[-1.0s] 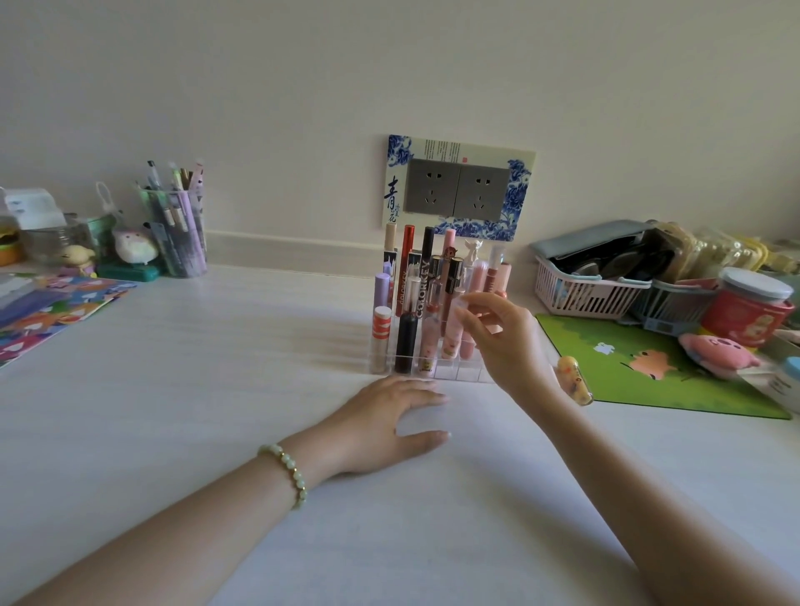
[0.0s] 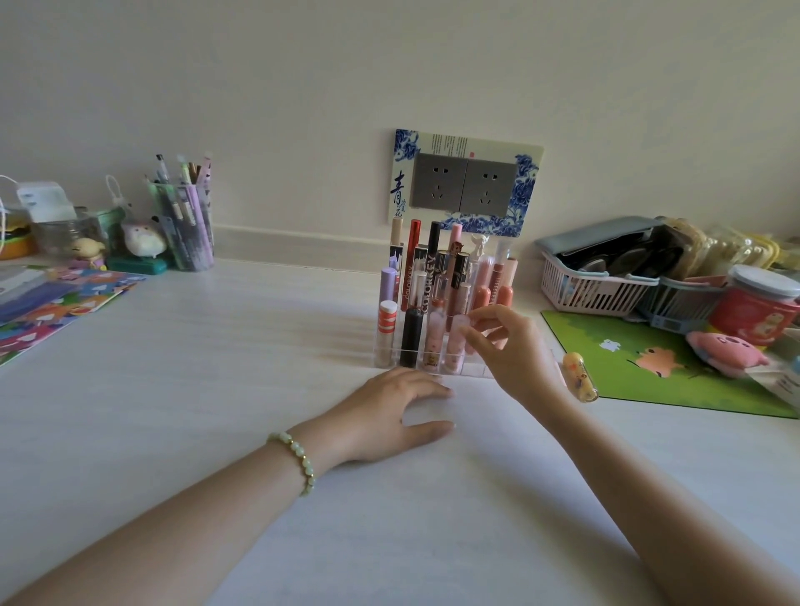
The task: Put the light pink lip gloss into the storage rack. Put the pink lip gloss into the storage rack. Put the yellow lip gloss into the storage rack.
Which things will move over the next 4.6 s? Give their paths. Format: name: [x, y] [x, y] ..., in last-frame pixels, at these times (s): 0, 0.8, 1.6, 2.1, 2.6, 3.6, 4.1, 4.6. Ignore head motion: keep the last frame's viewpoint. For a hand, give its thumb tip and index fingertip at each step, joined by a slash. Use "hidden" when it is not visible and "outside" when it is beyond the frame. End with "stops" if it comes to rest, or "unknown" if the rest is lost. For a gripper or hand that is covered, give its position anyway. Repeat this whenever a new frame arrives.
pink lip gloss: hidden [551, 369] [472, 362] [490, 318] [479, 340] stops
yellow lip gloss: [579, 376] [579, 376] [579, 376] [579, 376] [582, 376] [587, 376] [533, 360] [496, 378]
left hand: [455, 423]/[457, 385] [504, 414]/[506, 397] [491, 376]/[476, 365] [485, 403]/[479, 362] [489, 424]/[488, 387] [508, 431]/[507, 393] [496, 355]/[508, 379] [490, 366]/[497, 363]
right hand: [462, 327]/[465, 316] [537, 394]/[533, 340] [483, 342]/[478, 325] [500, 292]/[500, 279] [484, 314]/[484, 311] [568, 411]/[554, 341] [510, 399]/[506, 312] [489, 345]/[478, 329]

